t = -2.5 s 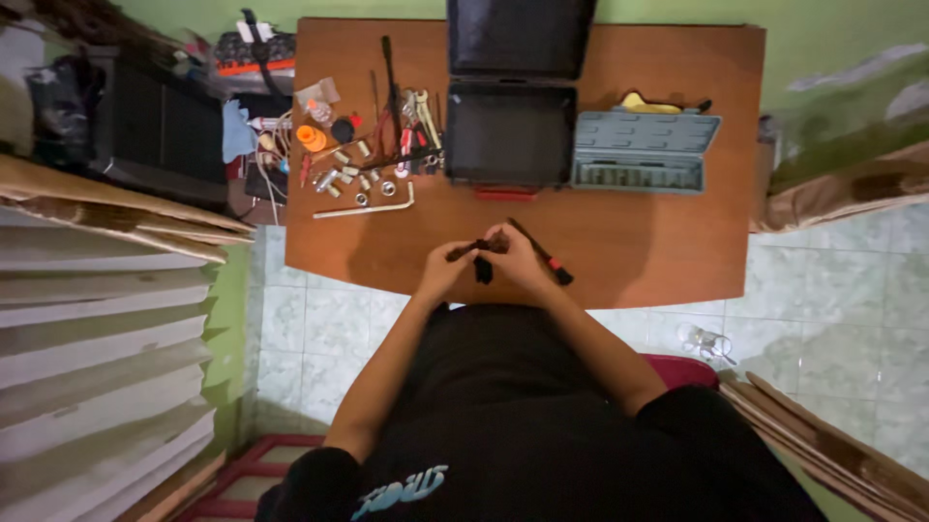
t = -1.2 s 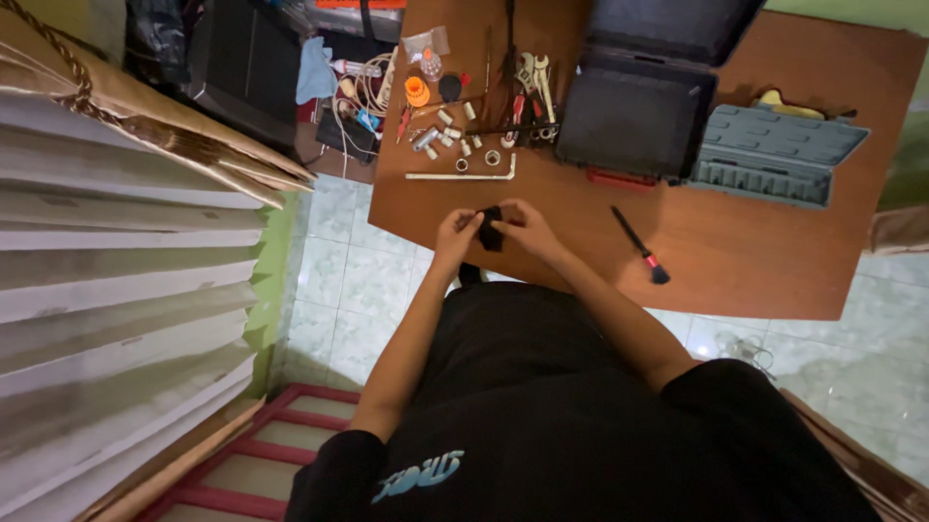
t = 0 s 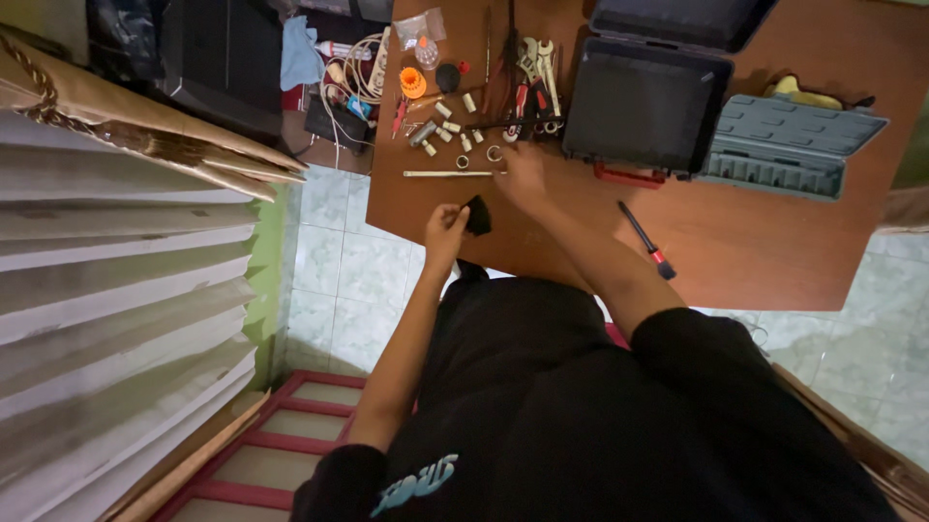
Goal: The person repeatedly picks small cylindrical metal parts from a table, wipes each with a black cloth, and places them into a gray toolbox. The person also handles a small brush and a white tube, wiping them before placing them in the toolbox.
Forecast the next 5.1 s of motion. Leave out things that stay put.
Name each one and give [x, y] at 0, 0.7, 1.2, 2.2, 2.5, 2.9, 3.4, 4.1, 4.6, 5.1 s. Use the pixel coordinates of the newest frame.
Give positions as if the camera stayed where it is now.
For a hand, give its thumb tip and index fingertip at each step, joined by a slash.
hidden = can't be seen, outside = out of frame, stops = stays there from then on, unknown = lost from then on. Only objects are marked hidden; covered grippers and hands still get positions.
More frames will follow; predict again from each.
small black cloth: [478, 216] [472, 219] [470, 219] [472, 221] [477, 219] [502, 223] [534, 239] [590, 245] [615, 250] [635, 242]
large chrome socket: [495, 152] [495, 152] [496, 150] [493, 155] [510, 185] [529, 242] [541, 276] [629, 293] [655, 292] [682, 287]
left hand: [465, 210]/[462, 212] [460, 215]/[458, 215] [460, 214]/[457, 214] [462, 217]/[460, 217] [468, 216]/[466, 215] [495, 214]/[492, 211] [522, 232]/[518, 227] [588, 276]/[586, 261] [614, 281]/[612, 273] [633, 276]/[628, 265]
right hand: [496, 173]/[498, 153] [495, 167]/[498, 160] [495, 168]/[496, 158] [495, 157]/[496, 151] [514, 174]/[511, 179] [526, 220]/[527, 196] [533, 249]/[528, 242] [591, 264]/[591, 256] [626, 255]/[616, 256] [652, 252]/[643, 251]

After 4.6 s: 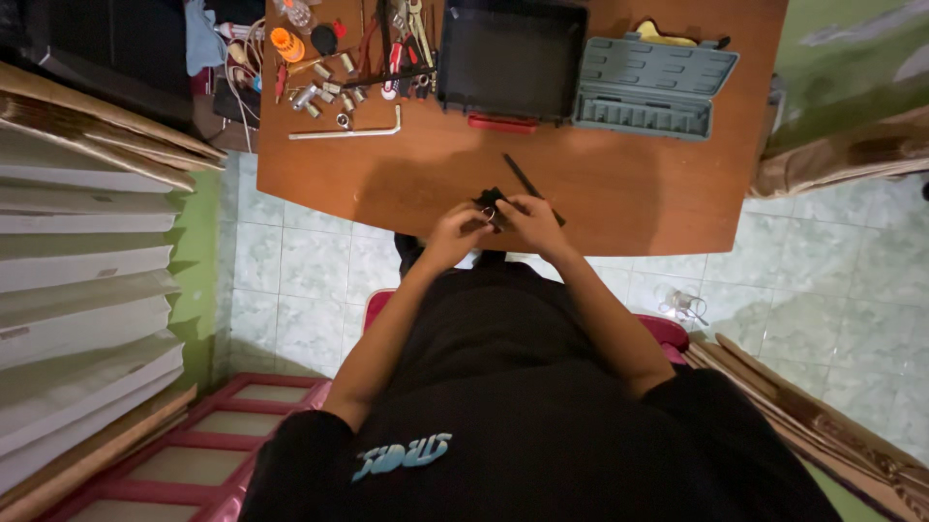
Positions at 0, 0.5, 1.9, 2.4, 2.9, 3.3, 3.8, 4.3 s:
small black cloth: [492, 202] [509, 192] [535, 195] [534, 205] [542, 198] [546, 192] [549, 203] [554, 198]
large chrome socket: [488, 215] [505, 207] [517, 185] stops
left hand: [490, 229]/[488, 222] [506, 222]/[502, 213] [510, 183]/[513, 188] stops
right hand: [501, 204]/[496, 208] [525, 200]/[519, 200] [527, 203]/[526, 179] [539, 188]/[527, 180] [534, 198]/[537, 176] [560, 176]/[558, 169] [556, 196]/[553, 188] [558, 189]/[556, 183]

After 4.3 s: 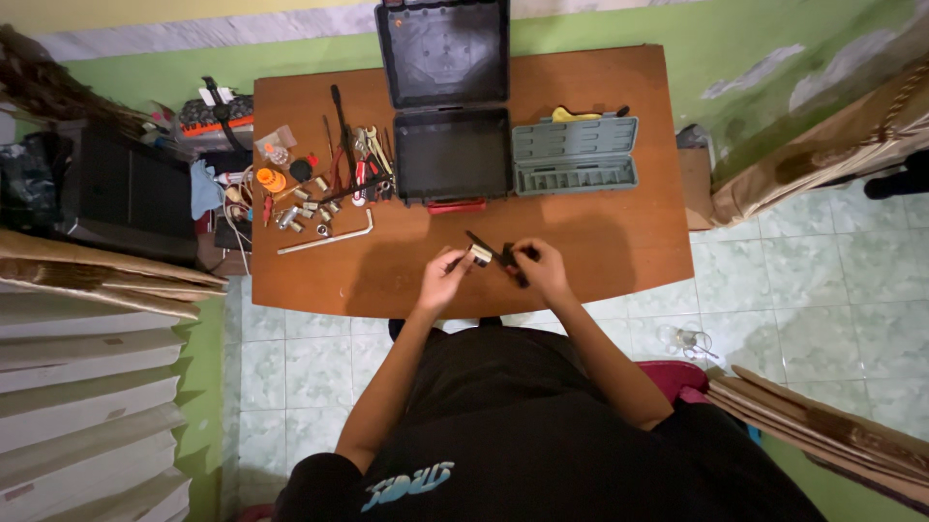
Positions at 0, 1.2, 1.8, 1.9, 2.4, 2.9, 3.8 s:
small black cloth: [515, 261] [493, 254] stops
right hand: [516, 253]/[514, 248] [491, 259]/[486, 242] [500, 260]/[492, 242] [498, 268]/[492, 244] [510, 258]/[494, 242] [502, 269]/[498, 242] [499, 256]/[492, 237]

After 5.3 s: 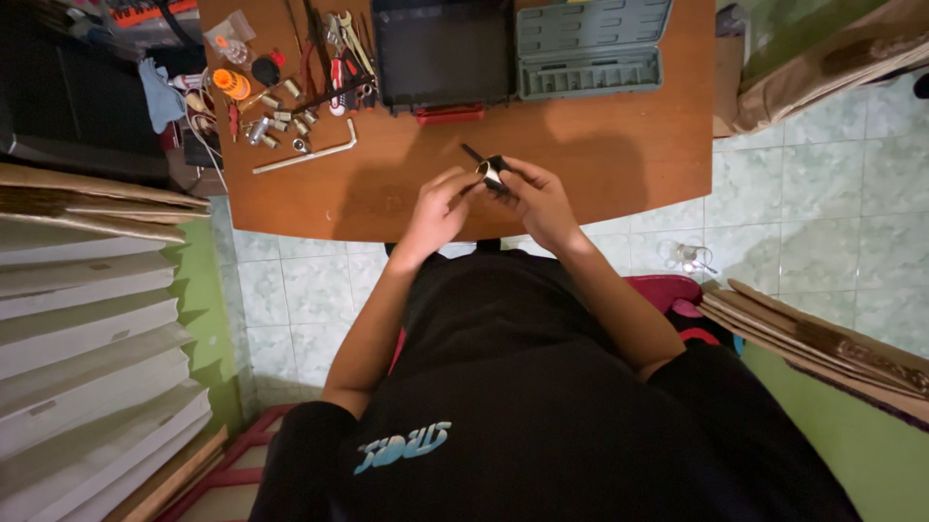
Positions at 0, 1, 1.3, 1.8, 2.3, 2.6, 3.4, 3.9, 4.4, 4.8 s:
small black cloth: [499, 173] [504, 178] [504, 174] [505, 189] [499, 195] [494, 196] [479, 189] [504, 180] [492, 180] [496, 184]
large chrome socket: [489, 173] [489, 175] [490, 179] [471, 193] [451, 194] [449, 196] [467, 189] [485, 184] [479, 177] [492, 182]
left hand: [475, 191]/[480, 177] [478, 187]/[484, 179] [485, 184]/[494, 182] [449, 185]/[460, 184] [430, 191]/[439, 188] [426, 191]/[436, 191] [460, 184]/[470, 186] [473, 191]/[476, 186] [472, 185]/[476, 179] [485, 189]/[487, 185]
right hand: [509, 173]/[494, 160] [499, 185]/[497, 157] [502, 193]/[499, 169] [520, 179]/[511, 177] [529, 168]/[510, 176] [508, 176]/[520, 181] [477, 210]/[491, 196] [501, 183]/[493, 167] [488, 205]/[489, 187] [505, 180]/[499, 164]

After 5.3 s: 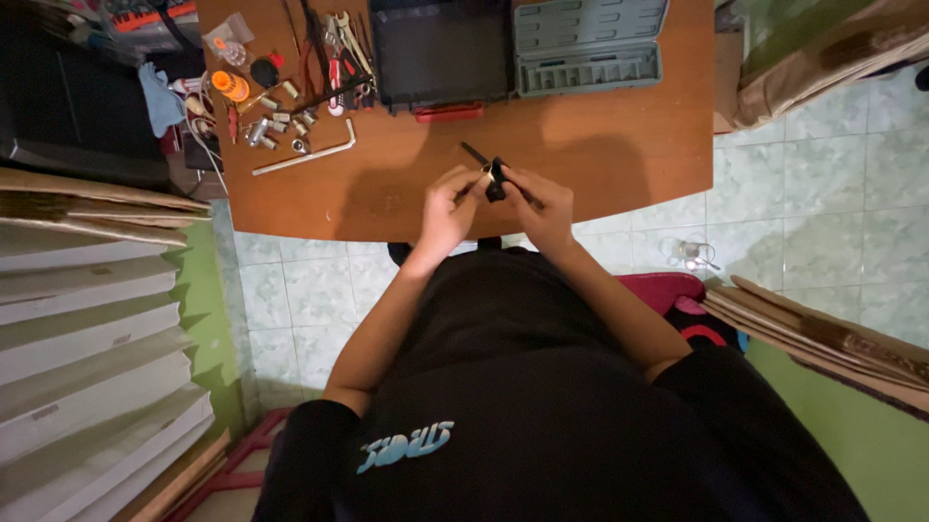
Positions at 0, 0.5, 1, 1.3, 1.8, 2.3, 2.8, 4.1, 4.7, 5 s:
small black cloth: [496, 180] [503, 176] [528, 171] [525, 174] [484, 191] [422, 189] [383, 219] [383, 221] [402, 224] [399, 224]
large chrome socket: [491, 175] [497, 178] [499, 179] [488, 179] [459, 174] [412, 192] [376, 210] hidden [390, 213] [391, 214]
left hand: [484, 182]/[487, 177] [484, 178]/[487, 176] [485, 179]/[492, 183] [476, 179]/[481, 181] [453, 181]/[453, 179] [404, 198]/[406, 194] [368, 214]/[374, 213] [379, 216]/[388, 217] [389, 220]/[393, 217] [388, 219]/[394, 217]
right hand: [507, 185]/[506, 166] [518, 177]/[513, 166] [552, 163]/[539, 163] [545, 157]/[545, 156] [476, 188]/[476, 173] [420, 182]/[427, 165] [388, 217]/[379, 196] [403, 242]/[384, 218] [401, 226]/[399, 204] [400, 235]/[398, 200]

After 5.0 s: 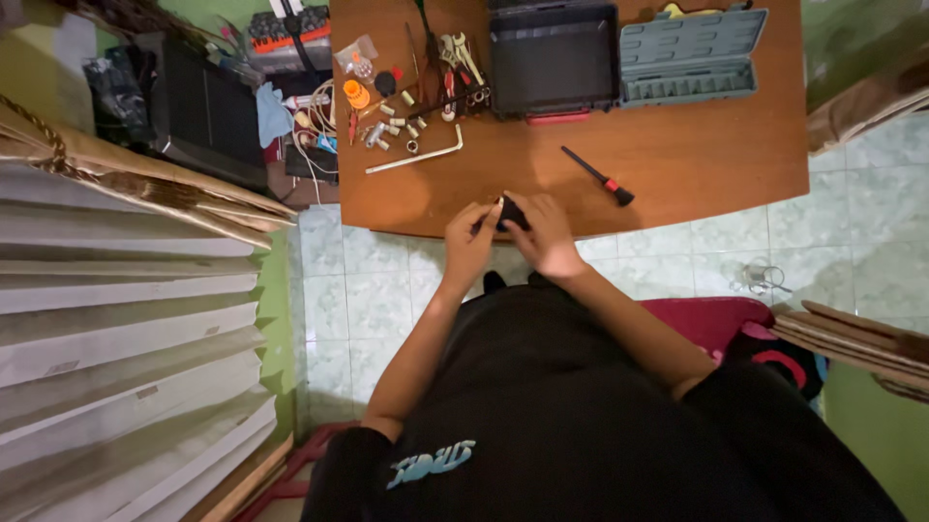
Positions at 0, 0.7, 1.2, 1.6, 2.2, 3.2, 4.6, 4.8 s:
small black cloth: [511, 213] [510, 213] [519, 206] [539, 200] [640, 169] [629, 190] stops
large chrome socket: [499, 206] [497, 199] [507, 198] [523, 191] [629, 165] [670, 143] [721, 91] [715, 100]
left hand: [497, 210]/[500, 210] [498, 207]/[499, 207] [506, 208]/[506, 205] [524, 198]/[524, 195] [618, 163]/[617, 166] [661, 133]/[662, 139] [705, 147]/[690, 113] [699, 154]/[690, 119]
right hand: [506, 227]/[508, 192] [506, 227]/[506, 189] [522, 205]/[509, 200] [538, 209]/[533, 187] [637, 169]/[633, 160] [680, 159]/[686, 126] [726, 102]/[727, 82] [714, 108]/[717, 89]

